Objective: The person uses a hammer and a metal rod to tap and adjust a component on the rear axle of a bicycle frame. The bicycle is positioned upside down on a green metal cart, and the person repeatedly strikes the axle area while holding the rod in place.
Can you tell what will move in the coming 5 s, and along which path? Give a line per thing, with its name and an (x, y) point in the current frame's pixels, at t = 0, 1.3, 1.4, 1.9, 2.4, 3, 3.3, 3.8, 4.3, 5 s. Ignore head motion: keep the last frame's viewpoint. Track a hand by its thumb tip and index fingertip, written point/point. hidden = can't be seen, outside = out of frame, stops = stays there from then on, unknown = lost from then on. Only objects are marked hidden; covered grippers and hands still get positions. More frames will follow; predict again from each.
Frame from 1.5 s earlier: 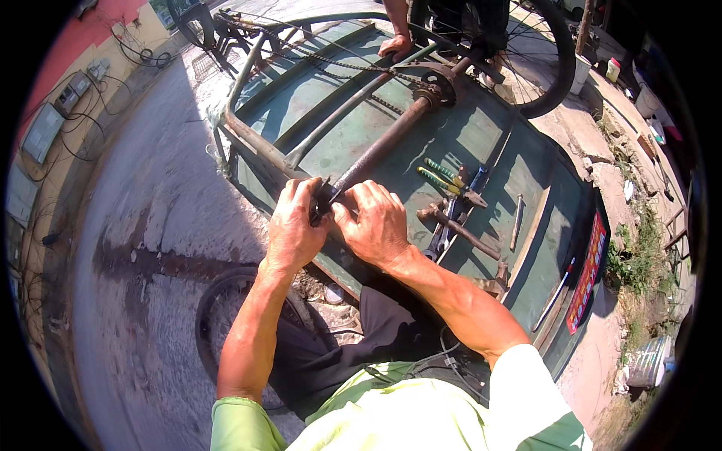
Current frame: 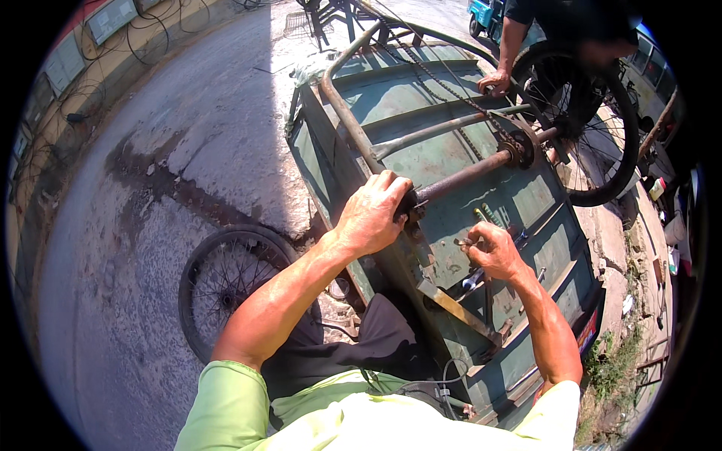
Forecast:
rusty double open-end wrench: (474, 241) (447, 182) (456, 182) (463, 193) (441, 238) (444, 253) (449, 254) (372, 238) (367, 235) (468, 179)
left hand: (401, 216)/(410, 183) (402, 217)/(409, 185) (403, 216)/(410, 183) (403, 214)/(410, 184) (402, 214)/(409, 184) (406, 221)/(418, 182) (435, 270)/(438, 249) (381, 242)/(387, 229) (365, 244)/(364, 230) (464, 186)/(460, 179)
right hand: (467, 251)/(472, 243) (444, 182)/(466, 157) (460, 168)/(481, 154) (485, 177)/(489, 180) (444, 233)/(442, 239) (465, 244)/(470, 239) (458, 247)/(460, 240) (429, 195)/(420, 180) (411, 186)/(408, 186) (431, 187)/(423, 175)

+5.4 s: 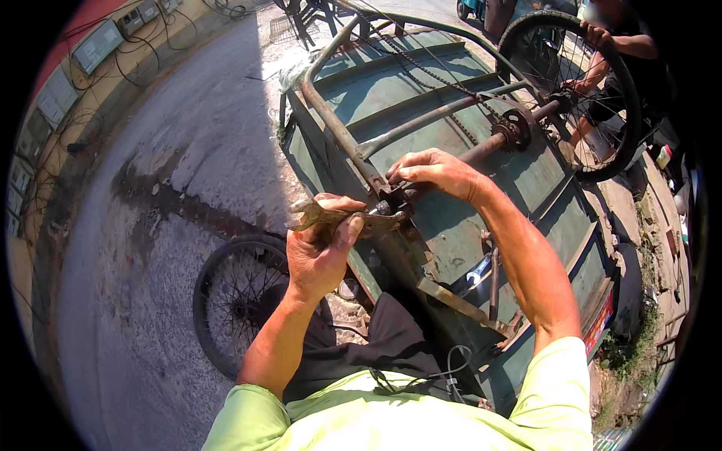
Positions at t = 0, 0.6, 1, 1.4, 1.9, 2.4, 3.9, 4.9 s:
rusty double open-end wrench: (347, 215) (366, 245) (367, 233) (395, 194) (362, 218) (443, 186) (363, 232) (354, 228)
left hand: (365, 218)/(367, 208) (352, 250)/(357, 238) (380, 229)/(379, 219) (422, 207)/(420, 191) (361, 230)/(383, 219) (428, 200)/(449, 190) (357, 241)/(363, 226) (347, 229)/(351, 217)
right hand: (404, 176)/(393, 180) (407, 176)/(397, 180) (408, 166)/(397, 179) (409, 153)/(396, 179) (399, 157)/(387, 181) (409, 161)/(391, 163) (403, 154)/(394, 183) (403, 153)/(390, 181)

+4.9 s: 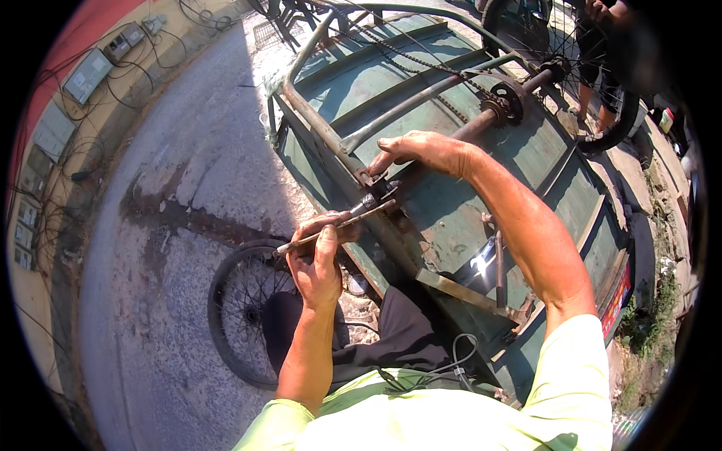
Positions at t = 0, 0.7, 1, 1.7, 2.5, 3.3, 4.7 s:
rusty double open-end wrench: (336, 227) (344, 200) (454, 172) (457, 230) (359, 210) (362, 221) (463, 211)
left hand: (329, 229)/(332, 216) (362, 193)/(364, 188) (450, 181)/(449, 167) (456, 240)/(456, 227) (377, 232)/(377, 215) (373, 219)/(374, 204) (461, 226)/(458, 221)
right hand: (381, 143)/(375, 173) (383, 146)/(379, 171) (394, 156)/(387, 163) (396, 161)/(387, 172) (395, 165)/(382, 171) (387, 143)/(380, 170) (393, 118)/(384, 173)

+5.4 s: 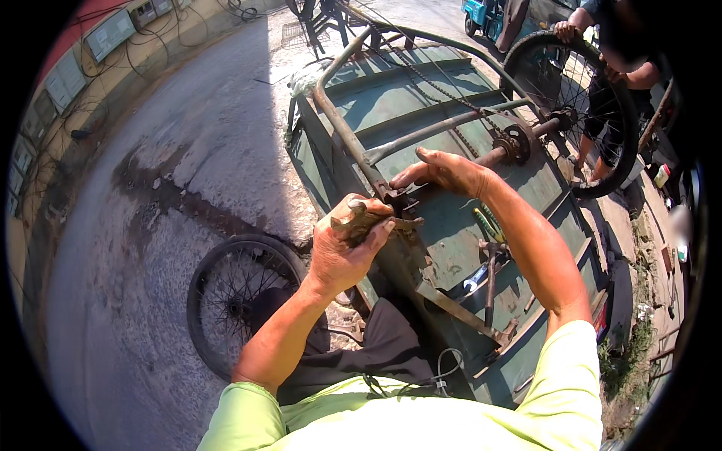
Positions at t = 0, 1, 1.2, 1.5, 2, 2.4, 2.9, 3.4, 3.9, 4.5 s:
rusty double open-end wrench: (376, 222) (471, 207) (467, 221) (433, 251) (453, 206) (432, 262) (345, 261) (358, 239) (375, 238) (476, 208)
left hand: (390, 224)/(389, 207) (457, 212)/(464, 205) (448, 226)/(462, 214) (422, 245)/(440, 226) (461, 216)/(459, 210) (423, 270)/(423, 258) (350, 265)/(352, 252) (331, 246)/(349, 237) (339, 252)/(357, 240) (472, 214)/(474, 208)
right hand: (417, 147)/(400, 186) (417, 138)/(397, 183) (427, 136)/(400, 181) (419, 148)/(398, 184) (518, 117)/(480, 131) (512, 188)/(491, 188) (528, 226)/(523, 213) (487, 211)/(494, 199) (484, 215)/(487, 205) (485, 216)/(487, 207)

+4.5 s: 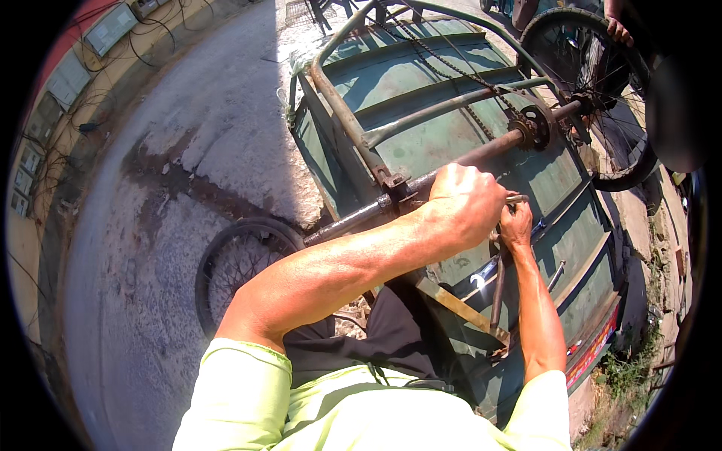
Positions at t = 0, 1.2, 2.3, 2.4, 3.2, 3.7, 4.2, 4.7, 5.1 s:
rusty double open-end wrench: (487, 202) (374, 233) (358, 236) (359, 236) (382, 228) (464, 214) (458, 237) (352, 248) (360, 234)
left hand: (483, 208)/(485, 201) (343, 244)/(357, 236) (340, 234)/(355, 228) (337, 236)/(356, 229) (354, 243)/(371, 231) (451, 226)/(450, 206) (445, 240)/(453, 218) (341, 259)/(344, 245) (331, 243)/(343, 237)

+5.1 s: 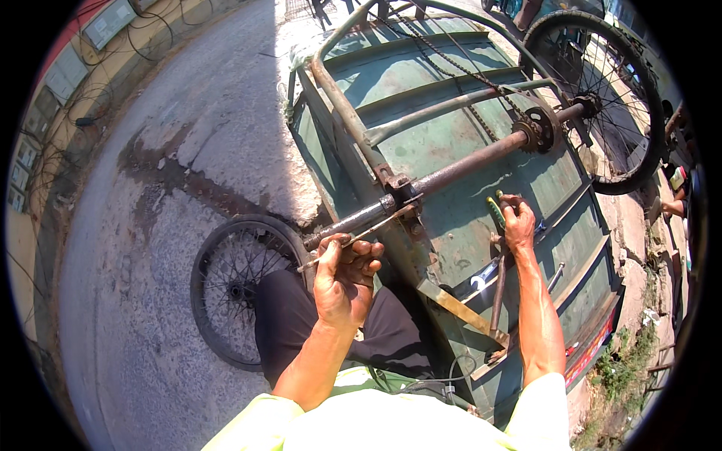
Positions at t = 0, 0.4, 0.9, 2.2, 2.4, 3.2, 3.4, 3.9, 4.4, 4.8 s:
rusty double open-end wrench: (360, 236) (374, 232) (375, 233) (352, 241) (355, 236) (372, 219) (356, 232) (382, 235) (362, 226) (497, 198)
left hand: (330, 245)/(342, 238) (341, 243)/(354, 237) (338, 245)/(354, 238) (327, 240)/(341, 233) (322, 244)/(344, 234) (380, 218)/(388, 208) (332, 231)/(355, 226) (351, 246)/(368, 233) (337, 224)/(358, 219) (483, 209)/(485, 198)

